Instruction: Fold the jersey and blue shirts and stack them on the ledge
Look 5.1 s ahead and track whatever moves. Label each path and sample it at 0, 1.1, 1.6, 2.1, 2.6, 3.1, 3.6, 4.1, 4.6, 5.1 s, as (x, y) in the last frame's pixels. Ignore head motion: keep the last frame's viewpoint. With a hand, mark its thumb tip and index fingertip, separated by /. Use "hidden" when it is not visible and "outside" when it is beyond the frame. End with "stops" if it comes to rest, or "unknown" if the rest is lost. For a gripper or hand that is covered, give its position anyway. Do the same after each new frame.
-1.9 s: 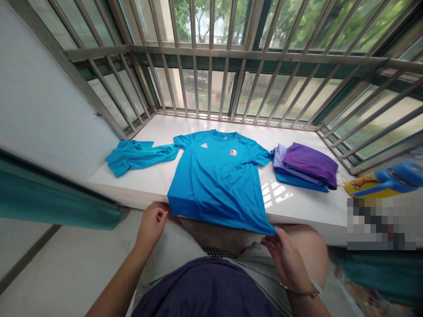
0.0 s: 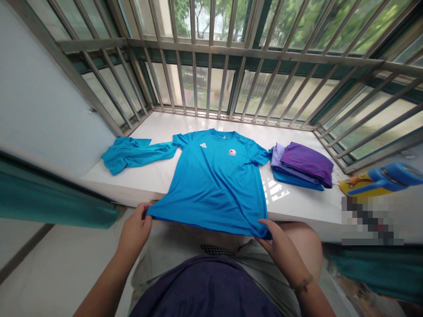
blue jersey with white logos: (217, 181) (216, 188) (217, 176) (240, 60) (222, 155) (219, 172) (218, 174) (217, 179) (217, 175) (218, 174)
left hand: (150, 212)/(152, 207) (155, 214)/(150, 206) (152, 181)/(153, 175) outside (165, 167)/(162, 161) (158, 200)/(160, 195) (162, 202)/(158, 199) (156, 226)/(158, 222) (194, 183)/(195, 178) (197, 187)/(197, 175)
right hand: (257, 238)/(259, 223) (283, 247)/(276, 234) (289, 203)/(280, 199) unknown

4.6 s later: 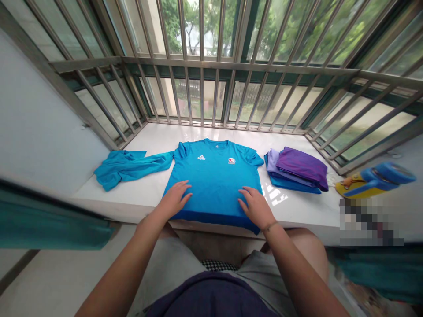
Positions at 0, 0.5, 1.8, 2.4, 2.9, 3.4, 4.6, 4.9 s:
blue jersey with white logos: (214, 185) (215, 183) (214, 185) (213, 189) (214, 188) (211, 189) (207, 185) (205, 184)
left hand: (191, 195)/(192, 189) (195, 198)/(194, 186) (155, 168)/(155, 169) (225, 168)/(223, 162) (224, 169)/(223, 162) (224, 169)/(223, 162) (229, 165)/(231, 167) (237, 175)/(232, 172)
right hand: (241, 200)/(239, 194) (239, 202)/(238, 197) (235, 221)/(234, 212) (262, 177)/(267, 179) (269, 173)/(271, 179) (245, 195)/(242, 194) (264, 190)/(261, 188) (259, 188)/(260, 189)

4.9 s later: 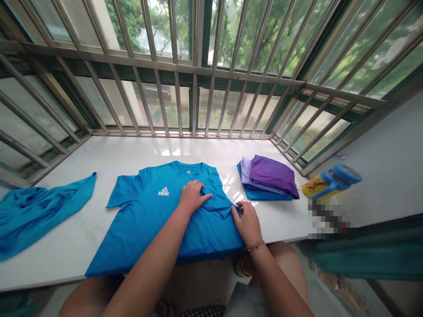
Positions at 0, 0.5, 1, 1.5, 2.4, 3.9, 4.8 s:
blue jersey with white logos: (172, 212) (171, 214) (174, 215) (173, 215) (172, 215) (182, 215) (183, 215)
left hand: (209, 193)/(204, 189) (210, 179)/(205, 178) (222, 169)/(218, 171) (222, 177)/(224, 176) (224, 181)/(225, 176) (124, 190)/(113, 195) (125, 207)/(133, 204)
right hand: (234, 206)/(236, 206) (231, 205)/(235, 207) (238, 206)/(236, 209) (235, 211)/(230, 205) (225, 213)/(227, 213) (191, 264)/(186, 249) (138, 216)/(142, 212)

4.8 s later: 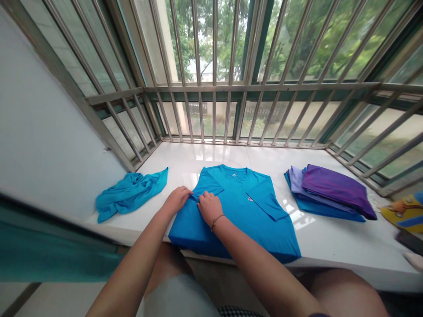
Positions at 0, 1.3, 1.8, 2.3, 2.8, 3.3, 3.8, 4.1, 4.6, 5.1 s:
blue jersey with white logos: (231, 211) (226, 211) (230, 212) (233, 214) (231, 219) (233, 214) (238, 216) (236, 219) stops
left hand: (189, 195)/(193, 194) (205, 171)/(204, 168) (207, 168)/(201, 169) (194, 183)/(189, 184) (202, 187)/(201, 181) (205, 175)/(200, 173) (196, 182)/(195, 182) (191, 215)/(195, 216) (192, 215)/(193, 215) (194, 192)/(188, 192)
right hand: (198, 203)/(200, 201) (251, 179)/(251, 178) (266, 177)/(267, 178) (282, 201)/(280, 201) (270, 200)/(267, 189) (270, 180)/(270, 179) (284, 203)/(280, 202) (286, 222)/(280, 220) (292, 223)/(289, 223) (282, 199)/(285, 205)

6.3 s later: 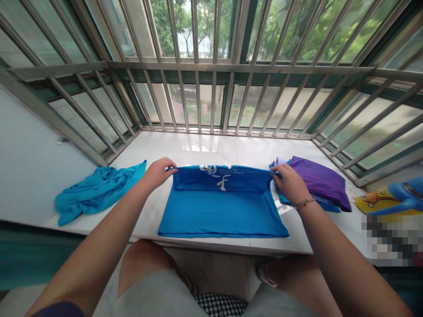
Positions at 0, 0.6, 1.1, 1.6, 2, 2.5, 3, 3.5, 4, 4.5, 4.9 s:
blue jersey with white logos: (223, 203) (224, 215) (223, 215) (224, 215) (223, 216) (223, 216) (212, 217) (202, 218) (196, 218) (195, 218) (198, 217)
left hand: (178, 170)/(176, 171) (171, 227)/(175, 225) (165, 230)/(167, 220) (162, 230)/(169, 229) (171, 241)/(172, 220) (173, 242)/(175, 224) (160, 200)/(174, 202) (181, 197)/(177, 198) (169, 196)/(168, 191) (184, 201)/(183, 190) (169, 193)/(177, 187)
right hand: (271, 175)/(269, 173) (283, 223)/(275, 220) (282, 220)/(286, 221) (284, 215)/(286, 219) (276, 221)/(282, 212) (275, 214)/(281, 218) (242, 188)/(244, 184) (172, 226)/(171, 224) (162, 262)/(163, 261) (203, 201)/(207, 188) (162, 249)/(166, 218)

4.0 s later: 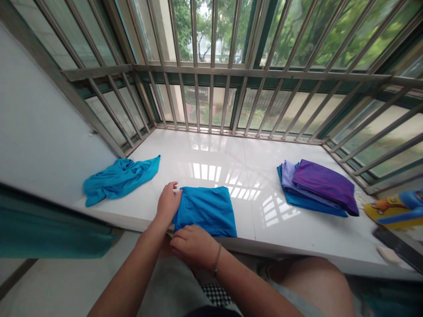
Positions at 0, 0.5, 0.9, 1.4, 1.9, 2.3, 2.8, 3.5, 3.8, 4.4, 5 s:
blue jersey with white logos: (206, 210) (203, 210) (207, 209) (212, 214) (280, 192) (410, 167) (327, 189) stops
crumpled turquoise shirt: (119, 179) (119, 179) (119, 179) (119, 179) (119, 179) (119, 179) (119, 179) (119, 179) (145, 182) (226, 232) (236, 242)
left hand: (181, 188)/(180, 184) (194, 194)/(193, 184) (181, 185)/(187, 181) (176, 181)/(181, 181) (177, 181)/(182, 184) (179, 182)/(183, 186) (181, 182)/(183, 187) (150, 178)/(146, 180) (181, 193)/(182, 193) (217, 238)/(218, 242) (202, 189)/(201, 181)
right hand: (175, 244)/(175, 244) (212, 196)/(216, 184) (174, 235)/(178, 207) (187, 214)/(188, 215) (319, 161)/(311, 169) (376, 139)/(383, 140) (269, 194)/(267, 190) (254, 217)/(252, 207) (254, 217)/(252, 207) (248, 274)/(238, 258) (296, 297)/(272, 272)

